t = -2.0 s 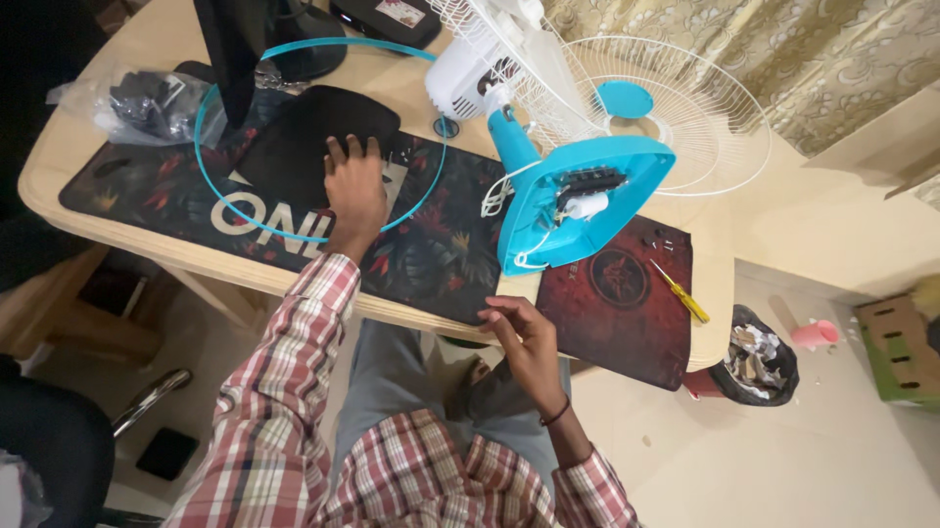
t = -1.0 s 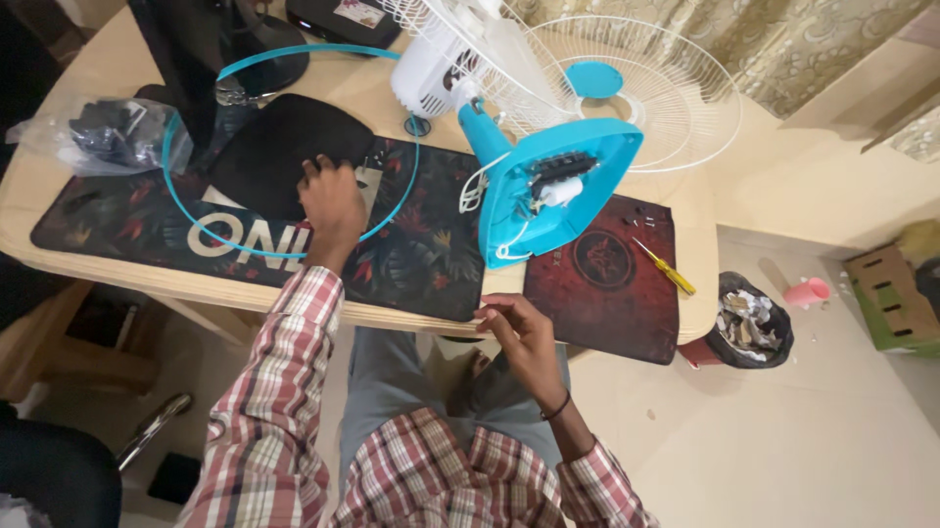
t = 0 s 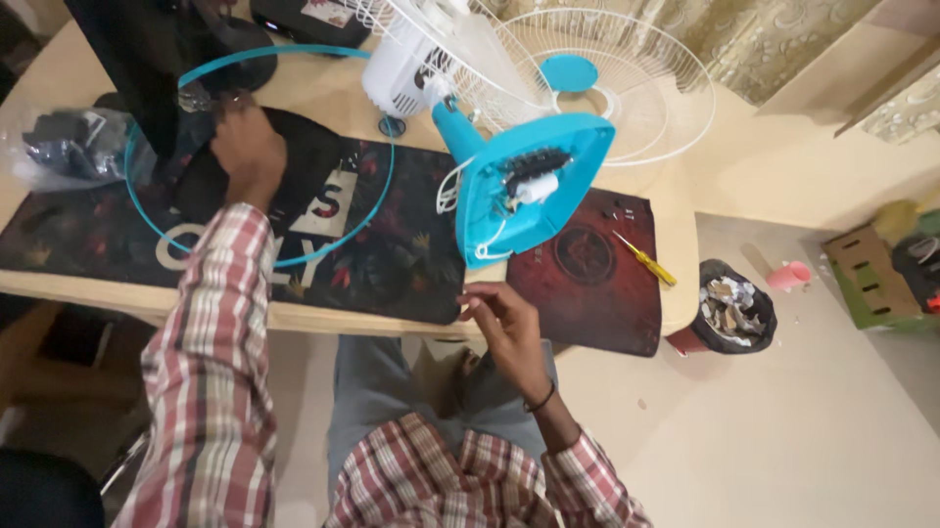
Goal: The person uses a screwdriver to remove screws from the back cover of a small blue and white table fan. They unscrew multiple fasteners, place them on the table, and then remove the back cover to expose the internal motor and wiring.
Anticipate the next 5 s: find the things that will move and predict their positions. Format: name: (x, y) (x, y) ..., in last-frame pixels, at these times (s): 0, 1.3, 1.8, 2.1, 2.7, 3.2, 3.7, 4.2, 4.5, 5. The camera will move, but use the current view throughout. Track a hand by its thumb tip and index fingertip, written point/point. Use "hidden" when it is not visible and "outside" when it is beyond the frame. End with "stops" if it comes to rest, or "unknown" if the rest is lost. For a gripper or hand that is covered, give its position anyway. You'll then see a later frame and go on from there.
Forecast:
yellow-handled screwdriver: (646, 261) (646, 261) (646, 261) (646, 261) (646, 261) (646, 261) (646, 261) (646, 261) (628, 263) (625, 254)
small metal screw: hidden (486, 201) (601, 274) (613, 285) (648, 235) (641, 231) stops
left hand: (260, 127)/(245, 96) (484, 201)/(473, 174) (606, 279)/(597, 231) (609, 270)/(607, 235) (535, 287)/(538, 276) (506, 284)/(508, 265) (451, 232)/(431, 203) (467, 273)/(465, 255) (484, 276)/(485, 256) (493, 148)/(492, 122)
right hand: (473, 302)/(468, 289) (573, 293)/(574, 270) (597, 299)/(606, 271) (618, 285)/(628, 279) (651, 237)/(653, 235) (658, 264)/(654, 259) (580, 312)/(582, 301) (625, 263)/(637, 259) (630, 266)/(632, 265) (623, 260)/(622, 249)

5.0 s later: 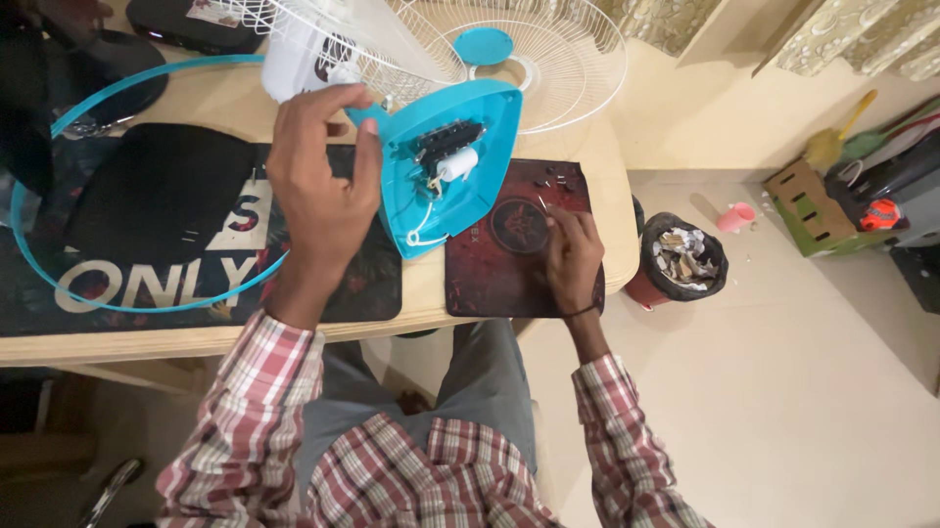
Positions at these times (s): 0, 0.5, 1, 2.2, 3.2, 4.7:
yellow-handled screwdriver: (551, 214) (524, 233) (524, 205) (501, 193) (503, 195) (490, 162)
blue and white table fan: (397, 117) (397, 117) (407, 112) (393, 108) (391, 105) (387, 100)
left hand: (373, 120)/(361, 91) (481, 118)/(479, 48) (461, 160)/(461, 90) (452, 156)/(450, 99) (449, 159)/(446, 105) (448, 159)/(439, 109)
right hand: (553, 221)/(552, 210) (528, 212)/(502, 212) (523, 185)/(500, 166) (499, 179)/(478, 153) (497, 179)/(470, 168) (502, 184)/(499, 167)

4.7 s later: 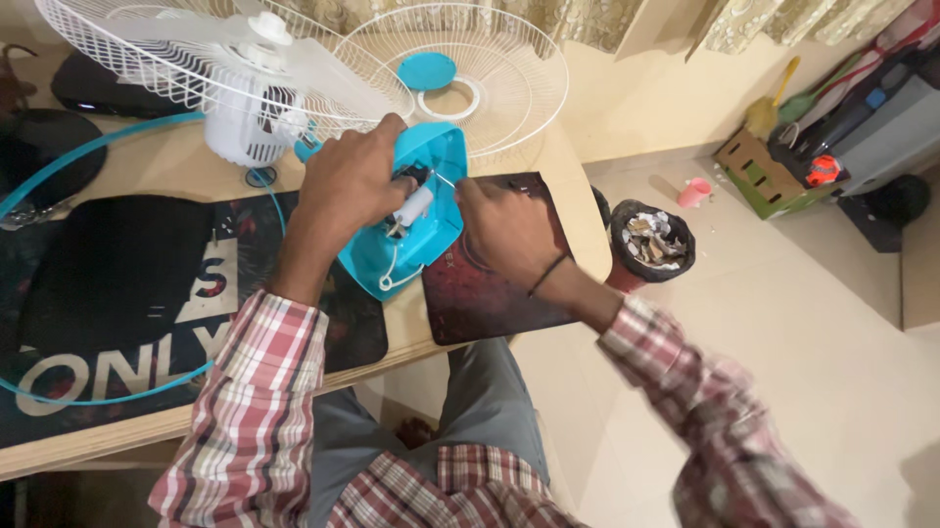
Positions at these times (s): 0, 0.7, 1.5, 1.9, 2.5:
yellow-handled screwdriver: (455, 188) (466, 222) (463, 224) (462, 216) (451, 190)
left hand: (411, 189)/(392, 142) (422, 181)/(388, 149) (411, 187)/(399, 160) stops
right hand: (469, 203)/(463, 188) (465, 203)/(456, 218) (460, 200)/(445, 217) (458, 199)/(446, 220) (458, 203)/(466, 206)

